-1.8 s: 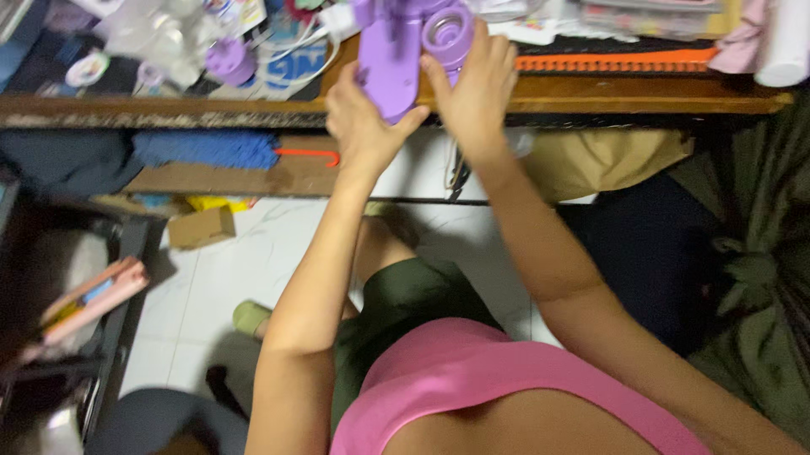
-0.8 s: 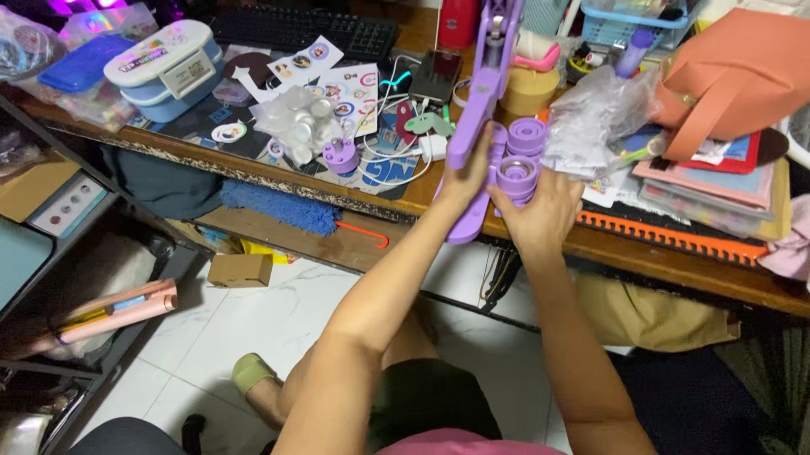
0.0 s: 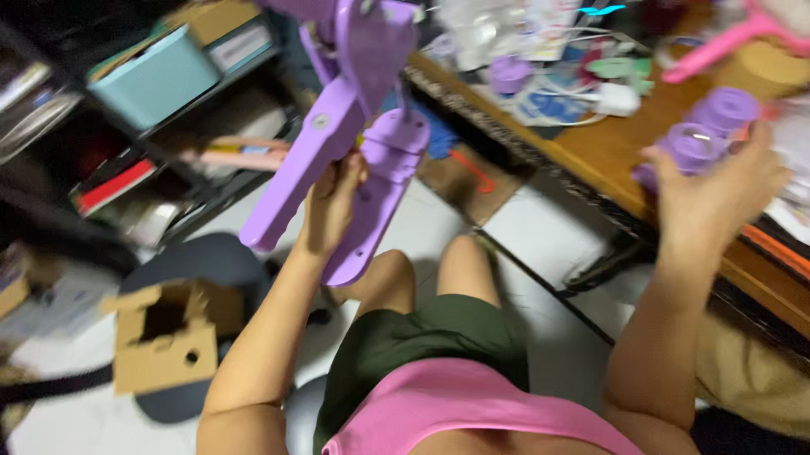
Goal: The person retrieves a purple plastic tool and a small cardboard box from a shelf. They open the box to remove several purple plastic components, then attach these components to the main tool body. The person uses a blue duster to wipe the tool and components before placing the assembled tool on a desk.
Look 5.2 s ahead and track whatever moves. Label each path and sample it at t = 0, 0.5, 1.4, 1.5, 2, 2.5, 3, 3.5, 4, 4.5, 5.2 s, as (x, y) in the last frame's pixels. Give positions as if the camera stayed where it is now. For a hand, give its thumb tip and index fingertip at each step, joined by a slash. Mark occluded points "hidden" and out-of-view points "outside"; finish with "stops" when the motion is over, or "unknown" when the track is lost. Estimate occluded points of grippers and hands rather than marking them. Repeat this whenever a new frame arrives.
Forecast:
purple button press with lever: (348, 120) (222, 238) (70, 391) (65, 390) (5, 365) (76, 378) (93, 347) (101, 336) (76, 366) stops
blue duster with orange handle: (443, 142) (416, 126) (339, 180) (315, 188) (271, 273) (279, 230) (179, 311) (206, 294) (213, 250) (222, 265) (246, 219)
left hand: (356, 159)/(362, 162) (244, 276)/(254, 279) (100, 412)/(105, 400) (93, 407)/(111, 400) (34, 375)/(59, 379) (107, 386)/(113, 386) (124, 357)/(108, 362) (121, 353)/(119, 360) (91, 380)/(87, 386) (89, 386)/(92, 388) (92, 392)/(101, 392)
right hand: (655, 163)/(740, 133) (459, 178)/(464, 178) (423, 201)/(423, 197) (417, 196)/(419, 191) (360, 232)/(353, 219) (371, 191)/(364, 183) (267, 257)/(255, 256) (294, 234)/(275, 229) (301, 192)/(288, 186) (304, 206)/(293, 199) (314, 177)/(307, 169)

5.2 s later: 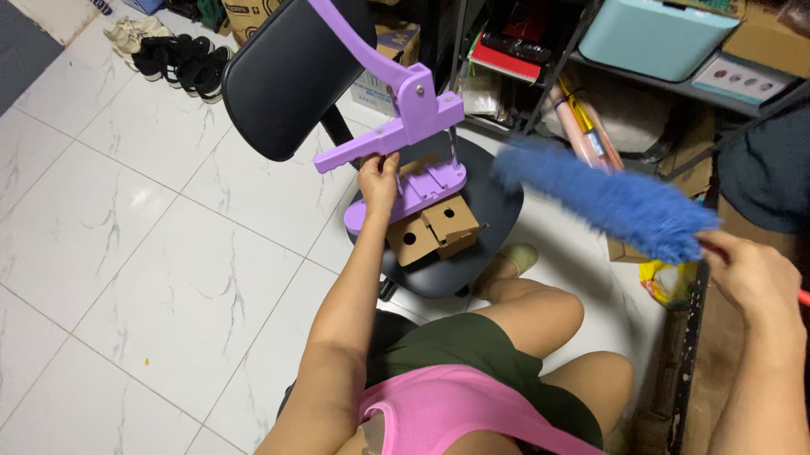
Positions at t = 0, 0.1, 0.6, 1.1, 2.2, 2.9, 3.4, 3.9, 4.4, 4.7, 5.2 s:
purple button press with lever: (408, 129) (411, 128) (408, 123) (439, 96) (437, 96) (421, 124) (423, 120) (421, 121) (426, 145) (434, 121) (435, 126)
blue duster with orange handle: (618, 205) (630, 160) (527, 108) (552, 194) (504, 176) (620, 62) (575, 84) (549, 139) (563, 188) (477, 210) (627, 230)
left hand: (395, 153)/(394, 157) (398, 154)/(397, 158) (403, 152)/(399, 153) (418, 158)/(414, 153) (411, 162)/(411, 155) (411, 152)/(405, 152) (411, 149)/(407, 149) (412, 149)/(405, 147) (431, 159)/(427, 157) (431, 163)/(428, 160) (430, 149)/(420, 145)
right hand: (700, 251)/(703, 236) (711, 240)/(714, 227) (603, 169)/(595, 152) (648, 262)/(640, 240) (609, 253)/(603, 232) (656, 156)/(654, 143) (627, 185)/(629, 171) (579, 249)/(588, 228) (677, 300)/(673, 275) (618, 275)/(614, 253) (713, 300)/(707, 275)

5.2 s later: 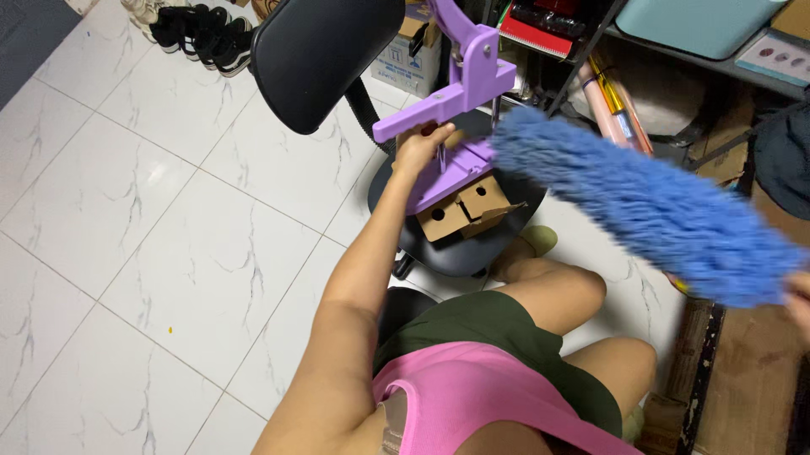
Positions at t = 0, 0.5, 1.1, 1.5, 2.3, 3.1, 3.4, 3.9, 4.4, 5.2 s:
purple button press with lever: (458, 101) (459, 99) (464, 100) (455, 105) (449, 102) (447, 102) (442, 100) (449, 103) (516, 86) outside
blue duster with orange handle: (658, 212) (507, 184) (586, 250) (510, 214) (554, 256) (533, 182) (585, 189) (551, 159) (517, 160) (650, 240)
left hand: (452, 126)/(441, 121) (453, 127)/(437, 118) (452, 135)/(443, 130) (444, 133)/(430, 126) (438, 133)/(428, 131) (438, 129)/(429, 127) (435, 125)/(428, 123) (432, 130)/(424, 128) (472, 121)/(469, 112) outside
right hand: (747, 287)/(742, 261) (575, 231)/(555, 211) (687, 341)/(667, 299) (578, 271)/(571, 241) (675, 288)/(666, 270) (600, 240)/(581, 216) (678, 269)/(661, 237) (587, 215)/(586, 203) (517, 196)/(517, 173) outside

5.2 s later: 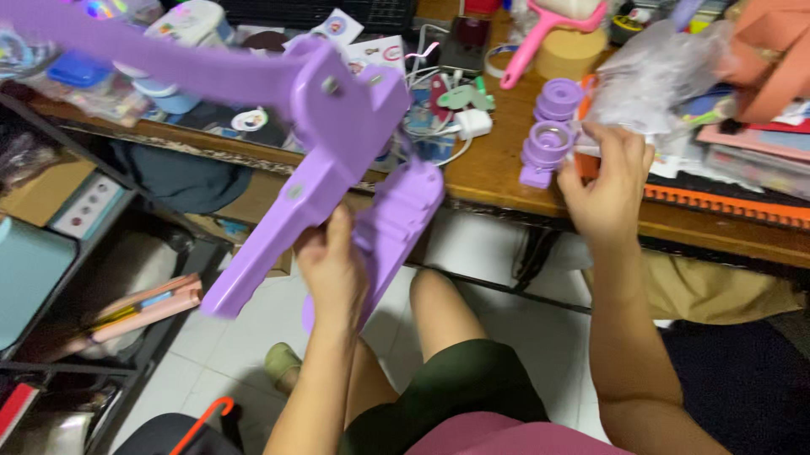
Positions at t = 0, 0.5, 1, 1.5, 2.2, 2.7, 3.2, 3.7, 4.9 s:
purple button press with lever: (339, 171) (456, 127) (473, 122) (513, 96) (510, 105) (491, 101) (495, 125) (494, 113) hidden
blue duster with orange handle: (202, 427) (202, 427) (202, 427) (202, 427) (202, 427) (202, 427) (202, 427) (202, 427) outside
round purple die with metal pin: hidden (384, 144) (384, 144) (384, 144) (384, 144) (384, 144) (384, 144) (364, 156) outside
purple double-cup die slide: (552, 126) (560, 130) (565, 143) (574, 143) (570, 159) (544, 157) (545, 158) (542, 158) hidden
left hand: (339, 213)/(340, 206) (459, 166)/(452, 155) (481, 147)/(469, 140) (524, 117)/(509, 106) (506, 237)/(474, 180) (490, 234)/(454, 181) (481, 241)/(442, 190) (389, 163)/(341, 146) outside
right hand: (565, 160)/(588, 128) (546, 177)/(564, 102) (560, 183)/(570, 111) (566, 183)/(582, 117) (555, 201)/(570, 143) (518, 201)/(558, 133) (528, 203)/(564, 149) (535, 201)/(569, 159) outside

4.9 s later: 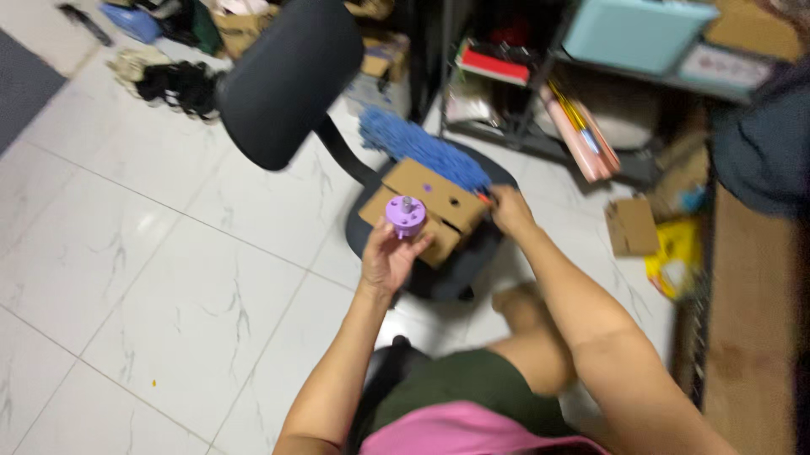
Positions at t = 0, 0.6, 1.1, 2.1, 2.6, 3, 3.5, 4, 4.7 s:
blue duster with orange handle: (428, 152) (411, 135) (442, 123) (507, 143) (486, 170) (507, 142) (514, 98) (412, 167) (674, 317)
round purple die with metal pin: (405, 215) (406, 166) (432, 160) (371, 147) (374, 153) (377, 158) (395, 154) (476, 138) outside
left hand: (387, 227)/(397, 200) (394, 159)/(417, 150) (415, 153)/(441, 157) (357, 150)/(372, 140) (361, 149)/(379, 141) (361, 151)/(375, 139) (378, 154)/(396, 153) (453, 136)/(488, 141) outside
right hand: (494, 202)/(488, 199) (511, 188)/(513, 183) (527, 173)/(527, 163) (599, 199)/(604, 188) (599, 200)/(602, 187) (604, 186)/(608, 174) (572, 174)/(576, 167) (504, 228)/(495, 208) outside

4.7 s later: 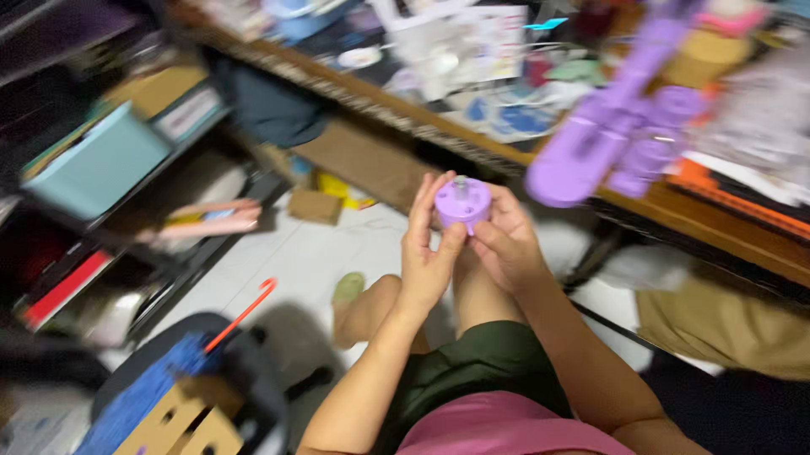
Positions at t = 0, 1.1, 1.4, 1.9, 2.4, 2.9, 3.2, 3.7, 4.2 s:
purple button press with lever: (605, 114) (605, 114) (615, 87) (606, 101) (600, 104) (580, 90) (572, 93) (555, 35) (448, 60)
round purple die with metal pin: (462, 203) (659, 101) (666, 95) (663, 96) (664, 90) (649, 85) (659, 88) (668, 170) (665, 163)
left hand: (467, 223)/(449, 178) (642, 28)/(641, 78) (662, 34)/(656, 75) (658, 45)/(655, 68) (659, 46)/(658, 65) (608, 28)/(630, 66) (592, 122)/(595, 101) (583, 41)/(583, 49) (436, 82)/(461, 75)
right hand: (480, 224)/(472, 186) (650, 121)/(653, 89) (651, 112)/(656, 76) (699, 55)/(661, 54) (719, 27)/(661, 44) (643, 95)/(635, 62) (650, 104)/(653, 72) (663, 189)/(662, 153) (657, 178)/(668, 137)

